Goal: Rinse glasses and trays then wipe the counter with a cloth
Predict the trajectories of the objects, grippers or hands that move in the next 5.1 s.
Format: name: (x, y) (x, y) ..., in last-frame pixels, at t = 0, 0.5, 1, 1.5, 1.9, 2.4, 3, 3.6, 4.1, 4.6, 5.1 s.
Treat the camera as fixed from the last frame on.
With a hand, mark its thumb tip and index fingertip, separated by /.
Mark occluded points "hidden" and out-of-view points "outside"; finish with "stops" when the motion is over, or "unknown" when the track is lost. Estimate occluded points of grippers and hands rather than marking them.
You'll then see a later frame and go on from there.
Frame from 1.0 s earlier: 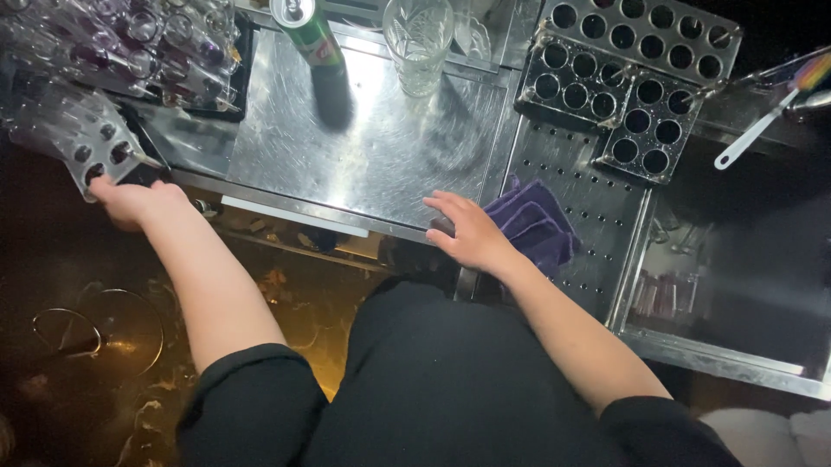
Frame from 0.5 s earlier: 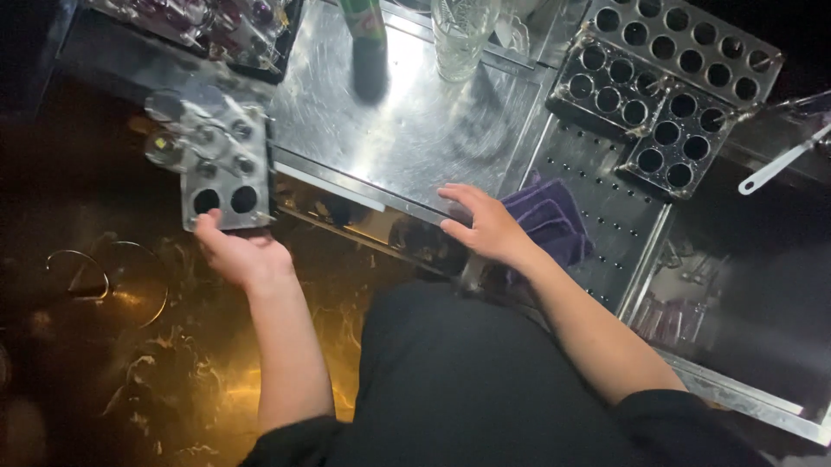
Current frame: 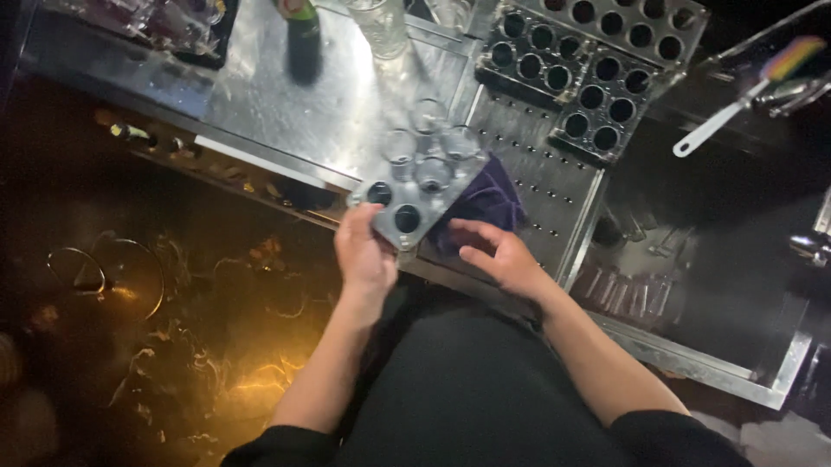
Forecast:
six-hole acrylic shot glass tray: (415, 182) (581, 206) (668, 237) (648, 252) (625, 224) (593, 226) (591, 230) (656, 236) (644, 231) (675, 221) (653, 197)
left hand: (371, 201)/(376, 208) (544, 237)/(540, 244) (617, 272)/(609, 266) (570, 244)/(570, 240) (569, 246)/(569, 243) (583, 248)/(577, 244) (581, 251)/(575, 247) (586, 247)/(583, 242) (585, 242)/(583, 238) (665, 240)/(643, 210) (650, 225)/(630, 191)
right hand: (459, 249)/(456, 223) (556, 255)/(580, 231) (648, 283)/(684, 249) (651, 273)/(671, 249) (624, 260)/(636, 236) (610, 265)/(612, 256) (610, 269)/(608, 268) (652, 264)/(668, 240) (660, 258)/(668, 234) (677, 266)/(690, 225) (671, 274)/(683, 256)

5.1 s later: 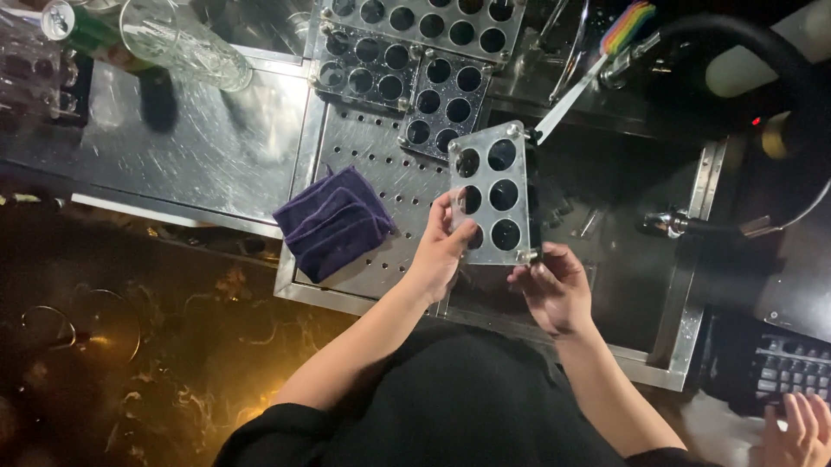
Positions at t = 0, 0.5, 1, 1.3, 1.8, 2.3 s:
six-hole acrylic shot glass tray: (493, 195) (468, 200) (414, 222) (409, 214) stops
left hand: (480, 225)/(466, 193) (452, 229)/(444, 198) (420, 284)/(410, 255) (416, 267)/(405, 261) stops
right hand: (532, 268)/(541, 249) (518, 253)/(517, 241) (451, 269)/(449, 259) (442, 265)/(443, 245) (439, 257)/(435, 254) (437, 255)/(436, 246)

